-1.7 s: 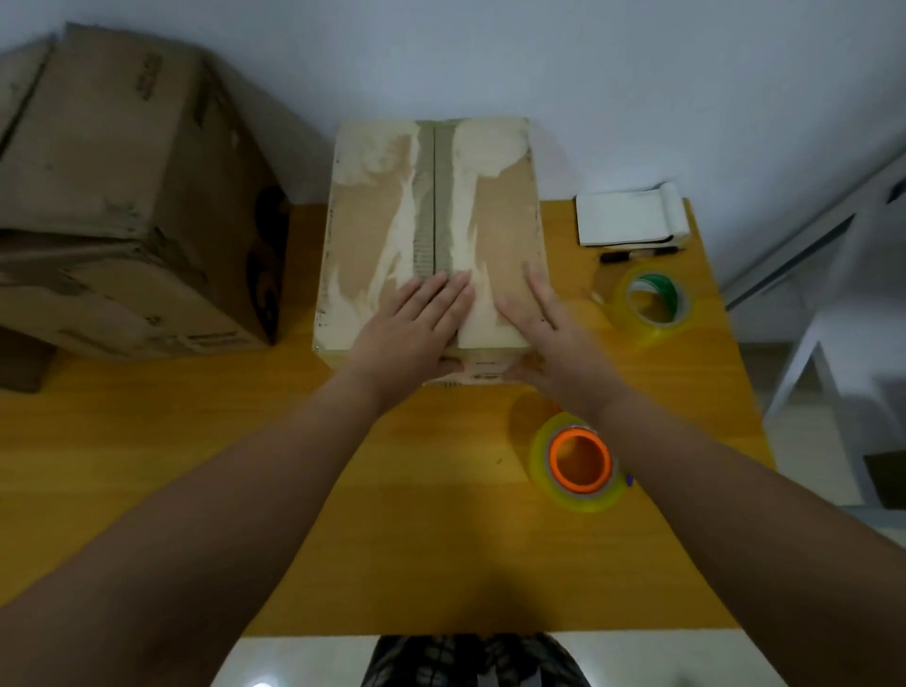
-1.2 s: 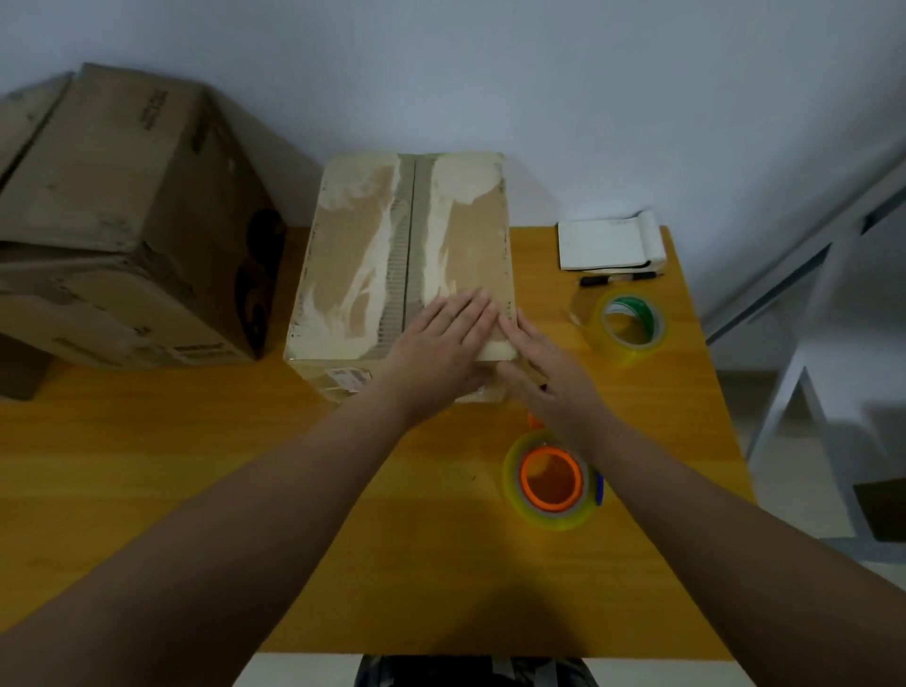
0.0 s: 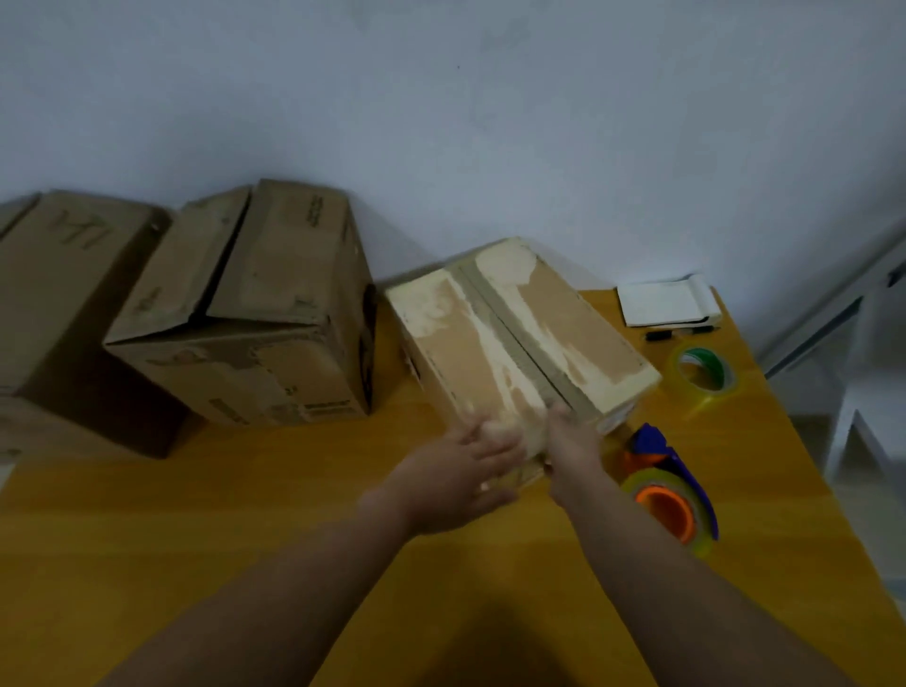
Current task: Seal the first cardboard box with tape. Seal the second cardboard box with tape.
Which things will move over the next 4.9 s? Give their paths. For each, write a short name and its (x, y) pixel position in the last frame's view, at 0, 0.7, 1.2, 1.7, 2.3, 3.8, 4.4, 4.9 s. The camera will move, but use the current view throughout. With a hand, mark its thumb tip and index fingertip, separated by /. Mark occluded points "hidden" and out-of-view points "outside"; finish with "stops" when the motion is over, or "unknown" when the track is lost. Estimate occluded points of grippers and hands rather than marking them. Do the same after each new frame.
small cardboard box with pale torn patches: (517, 354) (490, 366) (499, 315) (490, 283) stops
brown cardboard box with black print: (255, 305) (255, 305) (255, 305) (255, 305) (290, 334) (402, 468) (452, 457) (464, 465)
blue and orange tape dispenser with tape roll: (665, 499) (665, 499) (665, 499) (665, 499) (665, 499) (665, 499) (658, 501) (712, 373)
left hand: (514, 488)/(527, 438) (425, 421)/(402, 353) (444, 359)/(418, 310) (300, 331)/(290, 298) (112, 362)/(137, 336) (300, 500)/(277, 406) (635, 481)/(598, 393) (650, 409)/(584, 378)
right hand: (554, 402)/(544, 419) (562, 386)/(589, 357) (532, 356)/(563, 310) (385, 322)/(383, 285) (250, 346)/(272, 348) (409, 438)/(449, 421) (650, 509)/(688, 463) (730, 378)/(764, 311)

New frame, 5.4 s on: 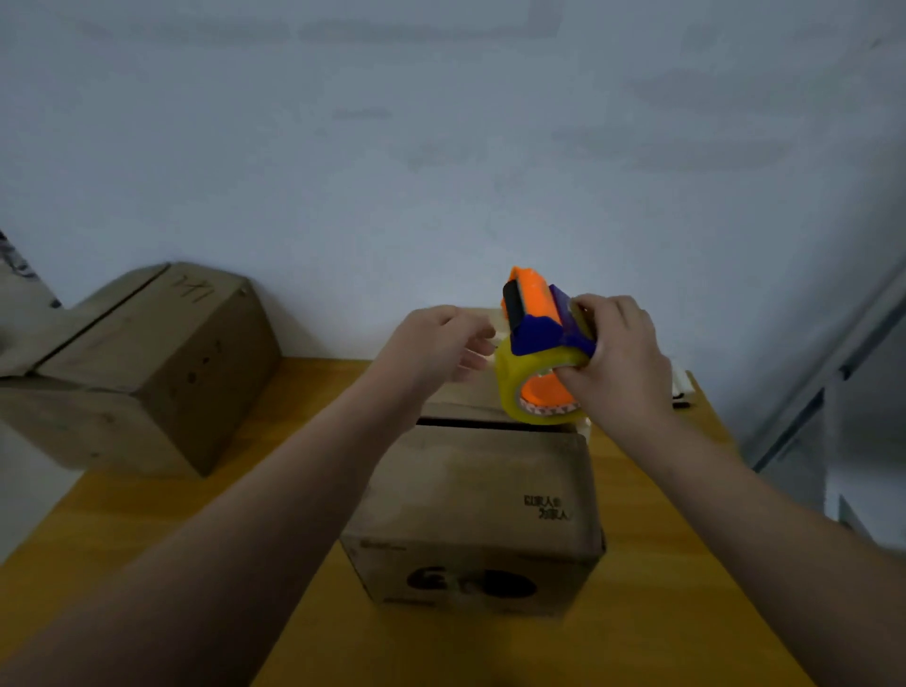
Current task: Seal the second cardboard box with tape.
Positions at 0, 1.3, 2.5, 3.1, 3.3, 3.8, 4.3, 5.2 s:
blue and orange tape dispenser with tape roll: (542, 354) (469, 413) (466, 386) (488, 392) (488, 406) (484, 416) (484, 422) (482, 425)
left hand: (482, 308)/(495, 335) (333, 389)/(334, 401) (306, 297)/(306, 322) (289, 353)/(292, 370) (303, 387)/(303, 400) (310, 395)/(309, 407) (354, 424)/(337, 449) (347, 427)/(331, 426)
right hand: (552, 367)/(571, 304) (416, 412)/(384, 338) (402, 389)/(403, 303) (422, 402)/(404, 335) (417, 412)/(388, 359) (411, 419)/(386, 373) (408, 421)/(384, 379) (407, 424)/(385, 382)

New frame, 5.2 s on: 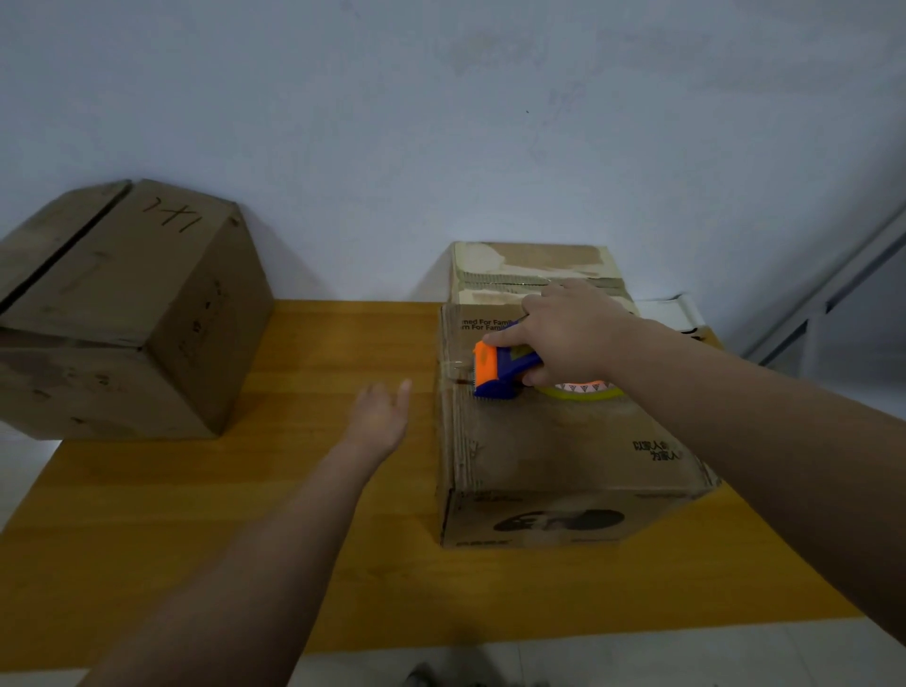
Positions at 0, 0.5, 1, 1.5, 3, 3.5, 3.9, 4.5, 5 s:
brown cardboard box with black print: (566, 429) (570, 426) (557, 422) (560, 423) (552, 425) (549, 425) (544, 422) (478, 421) (432, 414)
blue and orange tape dispenser with tape roll: (556, 367) (572, 356) (719, 357) (718, 365) (715, 363) (768, 356) (792, 377) (702, 387) (747, 392)
left hand: (414, 375)/(382, 375) (498, 423)/(472, 328) (493, 419)/(466, 335) (629, 422)/(584, 363) (646, 421)/(576, 334) (641, 418)/(569, 338) (685, 407)/(618, 346) (607, 405)/(532, 336) (548, 402)/(536, 338)
right hand: (506, 370)/(470, 325) (518, 376)/(478, 314) (654, 377)/(611, 326) (643, 376)/(601, 333) (642, 372)/(602, 327) (692, 376)/(646, 312) (712, 384)/(672, 341) (636, 383)/(601, 339) (681, 409)/(644, 346)

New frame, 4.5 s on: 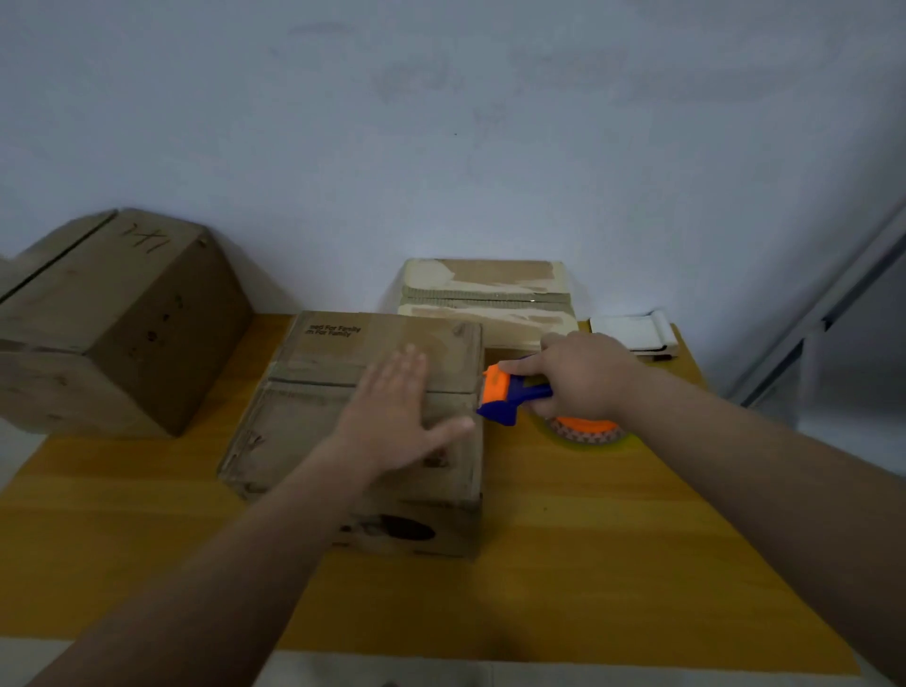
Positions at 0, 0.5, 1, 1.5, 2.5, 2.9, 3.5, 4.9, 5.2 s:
brown cardboard box with black print: (361, 429) (321, 420) (327, 422) (340, 416) (315, 419) (290, 407) (286, 405) (259, 392) (268, 391)
blue and orange tape dispenser with tape roll: (563, 401) (594, 406) (579, 431) (570, 466) (516, 524) (516, 524) (516, 524) (516, 524) (526, 519)
left hand: (471, 416)/(424, 348) (435, 413)/(430, 351) (447, 396)/(430, 348) (447, 403)/(435, 354) (402, 445)/(407, 385) (348, 442)/(373, 377) (323, 459)/(325, 390) (367, 463)/(391, 413) (427, 505)/(438, 463)
right hand: (517, 396)/(489, 351) (549, 423)/(520, 359) (528, 425)/(513, 396) (532, 452)/(544, 444) (395, 436)/(405, 455) (370, 454)/(383, 445) (355, 449)/(387, 457) (461, 428)/(460, 382) (529, 527)/(563, 497)

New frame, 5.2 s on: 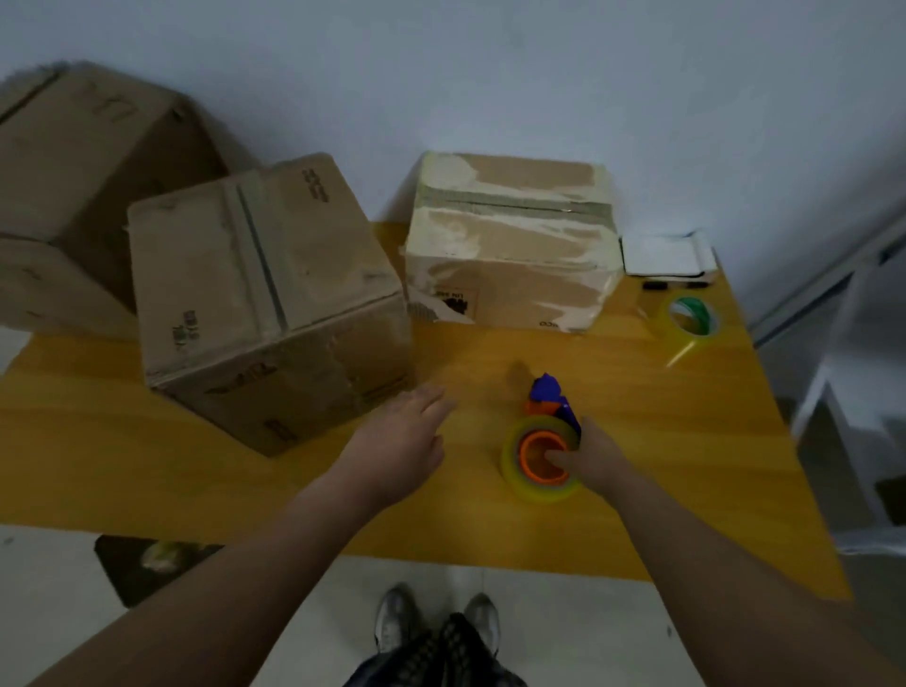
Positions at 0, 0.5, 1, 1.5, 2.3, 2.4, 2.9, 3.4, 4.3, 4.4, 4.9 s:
brown cardboard box with black print: (269, 297) (269, 297) (256, 304) (249, 309) stops
blue and orange tape dispenser with tape roll: (544, 445) (489, 417) (297, 390) (143, 393) (90, 354) (92, 354) (113, 350) (122, 353) (135, 355) stops
left hand: (446, 429)/(459, 386) (346, 386)/(334, 317) (237, 351)/(262, 311) (144, 331)/(143, 354) (38, 330)/(43, 368) (45, 333)/(40, 368) (92, 347)/(97, 370) (150, 357)/(148, 408) (136, 379)/(121, 316) (153, 376)/(133, 296) (171, 365)/(170, 304)
right hand: (545, 452)/(580, 424) (489, 416)/(504, 356) (350, 392)/(366, 324) (266, 401)/(228, 287) (175, 353)/(128, 272) (171, 354)/(131, 275) (180, 353)/(153, 286) stops

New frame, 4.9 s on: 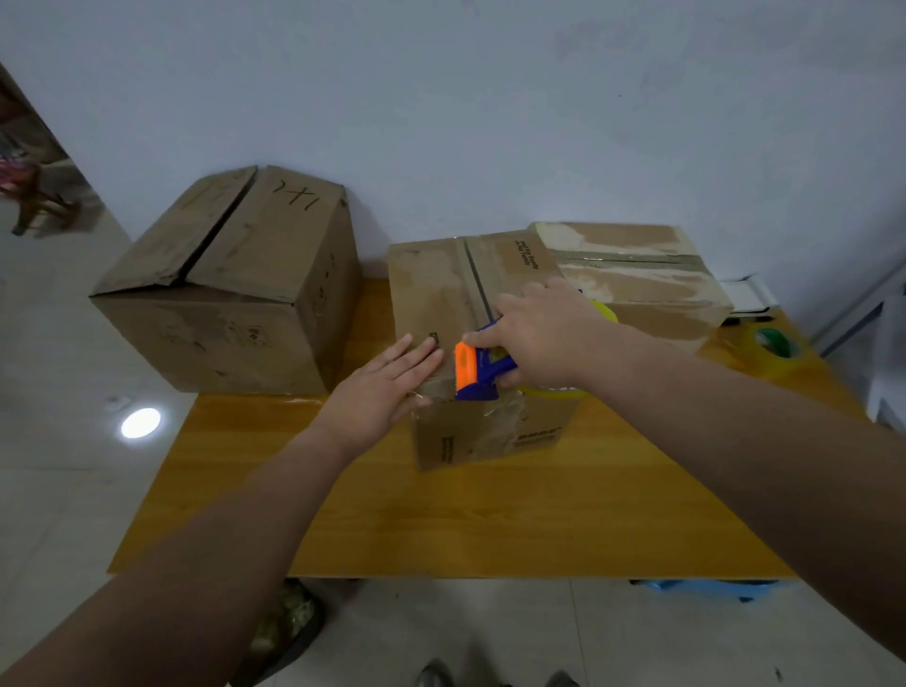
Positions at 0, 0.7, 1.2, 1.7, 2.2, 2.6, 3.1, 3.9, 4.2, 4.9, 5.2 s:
brown cardboard box with black print: (481, 347) (489, 345) (498, 344) (480, 338) (481, 335) (483, 334) (487, 339) (493, 335) (488, 329) stops
blue and orange tape dispenser with tape roll: (527, 363) (561, 349) (615, 343) (586, 342) (679, 335) (672, 346) (683, 346) (732, 352) (664, 390) (623, 451) (618, 463)
left hand: (425, 397)/(437, 344) (440, 412)/(427, 351) (450, 409)/(429, 347) (478, 393)/(473, 328) (482, 390)/(473, 329) (525, 397)/(510, 329) (572, 393)/(561, 326) (573, 372)/(571, 321) (562, 384)/(565, 332) (562, 383)/(562, 330) (569, 380)/(562, 323)
right hand: (483, 374)/(453, 326) (535, 387)/(487, 314) (569, 363)/(527, 315) (545, 367)/(509, 308) (624, 352)/(592, 301) (619, 358)/(590, 307) (629, 362)/(598, 305) (674, 370)/(640, 324) (615, 394)/(611, 372) (621, 425)/(638, 449) (603, 372)/(598, 381)

